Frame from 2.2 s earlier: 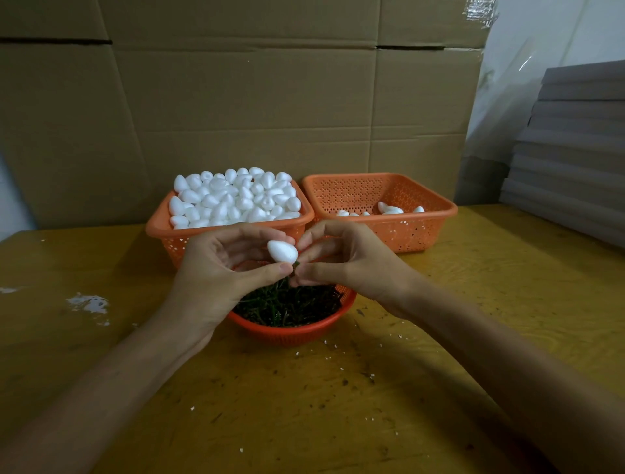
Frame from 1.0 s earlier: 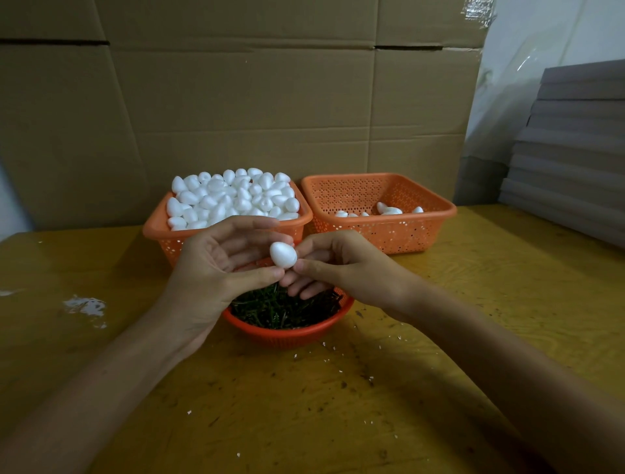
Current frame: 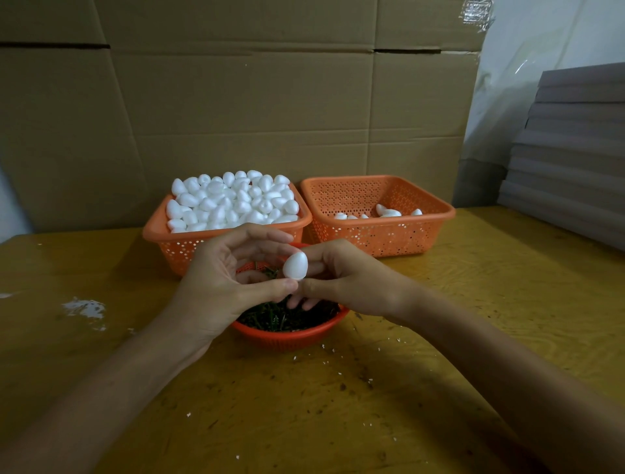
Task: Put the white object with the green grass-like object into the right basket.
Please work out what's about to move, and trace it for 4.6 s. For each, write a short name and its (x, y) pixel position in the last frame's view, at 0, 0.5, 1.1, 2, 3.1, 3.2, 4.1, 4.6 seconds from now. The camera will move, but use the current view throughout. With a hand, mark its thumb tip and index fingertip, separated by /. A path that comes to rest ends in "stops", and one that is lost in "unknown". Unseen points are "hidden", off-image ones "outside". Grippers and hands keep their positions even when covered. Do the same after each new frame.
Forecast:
white foam egg with green stem: (295, 266) (292, 257) (281, 254) (280, 258) (358, 197) (376, 200) hidden hidden
left hand: (303, 291)/(292, 243) (297, 278)/(295, 236) (280, 259)/(278, 242) (278, 264)/(285, 238) (307, 300)/(310, 286) (314, 305)/(314, 309) (315, 304)/(319, 319) (315, 307)/(319, 322)
right hand: (294, 286)/(281, 283) (294, 279)/(279, 281) (293, 279)/(285, 287) (293, 274)/(284, 281) (362, 216)/(355, 214) (378, 220)/(372, 216) (303, 295)/(297, 294) (311, 295)/(298, 293)

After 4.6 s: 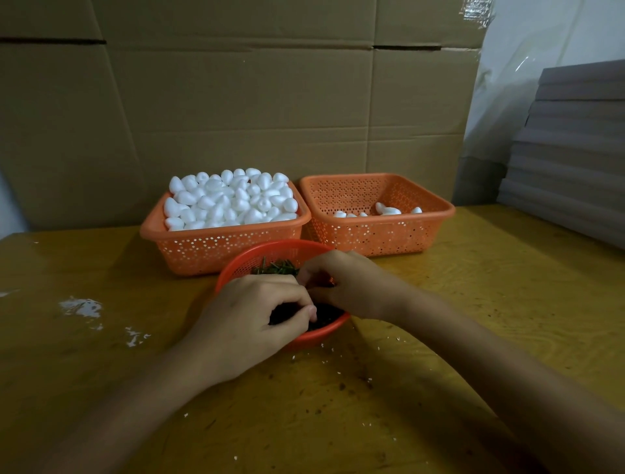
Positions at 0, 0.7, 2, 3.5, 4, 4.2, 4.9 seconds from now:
white foam egg: hidden hidden hidden (287, 276) (276, 257) (272, 256) (274, 264)
left hand: (314, 306)/(318, 321) (316, 305)/(317, 320) (248, 224)/(243, 237) (291, 295)/(297, 264) (281, 274)/(278, 241) (278, 275)/(271, 247) (280, 286)/(274, 259)
right hand: (310, 294)/(297, 292) (303, 295)/(308, 300) (302, 296)/(294, 290) (300, 281)/(294, 279) (300, 273)/(298, 271) (300, 276)/(297, 274) (296, 277)/(295, 273)

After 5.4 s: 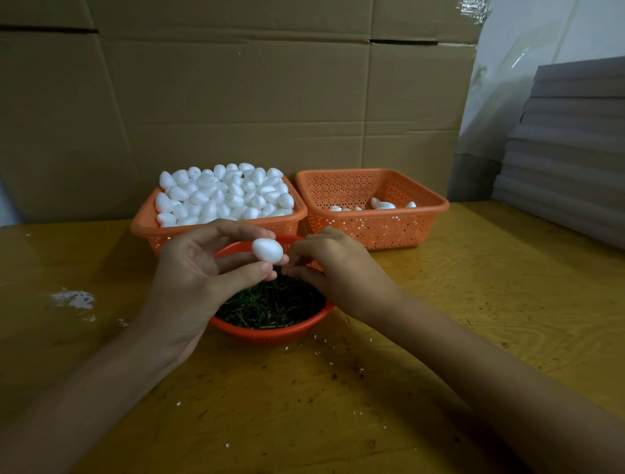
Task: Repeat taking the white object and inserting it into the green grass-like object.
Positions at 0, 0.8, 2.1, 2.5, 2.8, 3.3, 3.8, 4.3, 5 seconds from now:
white foam egg: (268, 251) (277, 267) (278, 262) (275, 253) (277, 253) (256, 246) (250, 234) (252, 236) (267, 242)
short green stem: hidden hidden hidden hidden hidden hidden (282, 223) (275, 235) hidden
left hand: (271, 267)/(268, 239) (283, 289)/(268, 229) (289, 284)/(282, 233) (277, 267)/(281, 234) (277, 268)/(276, 238) (261, 259)/(251, 236) (248, 238)/(250, 216) (249, 242)/(250, 220) (263, 256)/(256, 222)
right hand: (292, 271)/(288, 269) (294, 271)/(289, 267) (296, 273)/(284, 264) (298, 274)/(288, 268) (295, 271)/(290, 262) (292, 265)/(291, 257) (301, 226)/(300, 219) (291, 239)/(292, 231) (264, 270)/(271, 269)

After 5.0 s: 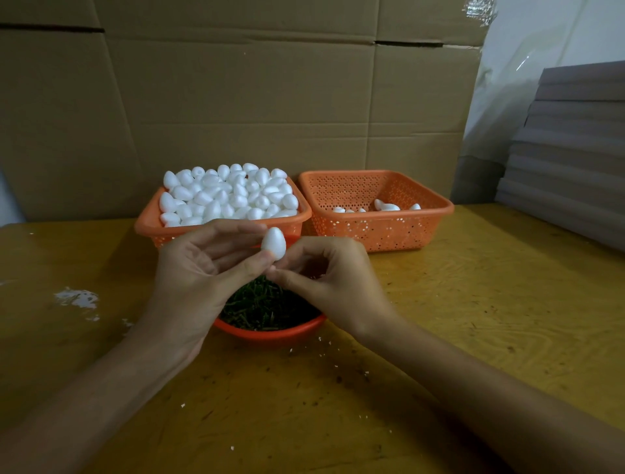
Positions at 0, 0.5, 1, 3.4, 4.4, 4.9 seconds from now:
white foam egg: (273, 243) (270, 239) (272, 244) (334, 209) stops
right hand: (270, 272)/(277, 270) (274, 269)/(285, 259) (277, 267)/(300, 262) (279, 278)/(301, 302) (276, 286)/(290, 304) (278, 285)/(288, 304)

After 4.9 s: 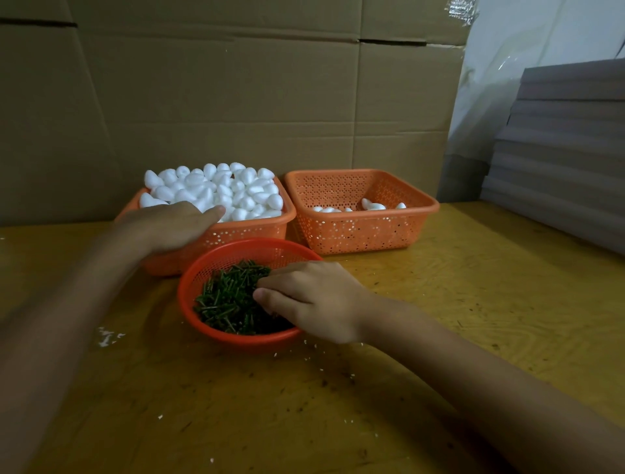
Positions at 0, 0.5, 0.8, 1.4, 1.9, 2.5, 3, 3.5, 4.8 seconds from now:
white foam egg: hidden hidden (220, 227) (249, 265) (256, 268) (250, 264) (253, 271) (257, 279) (260, 287)
left hand: (220, 208)/(199, 235) (195, 203)/(186, 194) (239, 245)/(216, 215) (262, 283)/(260, 240) (263, 291)/(258, 254) (256, 287)/(246, 249) (266, 297)/(247, 260) (261, 304)/(250, 275) (264, 310)/(273, 280)

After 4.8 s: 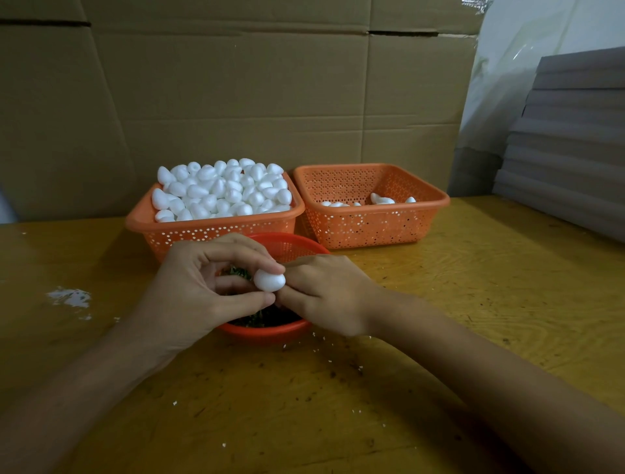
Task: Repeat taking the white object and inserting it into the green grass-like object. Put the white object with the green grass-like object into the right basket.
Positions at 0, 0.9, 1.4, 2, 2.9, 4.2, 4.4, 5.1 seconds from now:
white foam egg: (270, 280) (268, 259) (251, 241) (252, 247) (254, 249) (250, 244) (251, 245) (255, 248)
short green stem: hidden hidden hidden (284, 256) (281, 256) (280, 243) (282, 249) (284, 255)
left hand: (274, 303)/(282, 273) (279, 274)/(274, 242) (244, 243)/(252, 220) (251, 255)/(246, 236) (251, 257)/(261, 238) (250, 251)/(258, 233) (251, 252)/(260, 233) (253, 258)/(261, 239)
right hand: (273, 285)/(288, 298) (272, 305)/(266, 291) (286, 256)/(291, 243) (295, 265)/(295, 239) (284, 272)/(280, 251) (294, 245)/(289, 241) (292, 249)/(291, 246) (280, 268)/(282, 253)

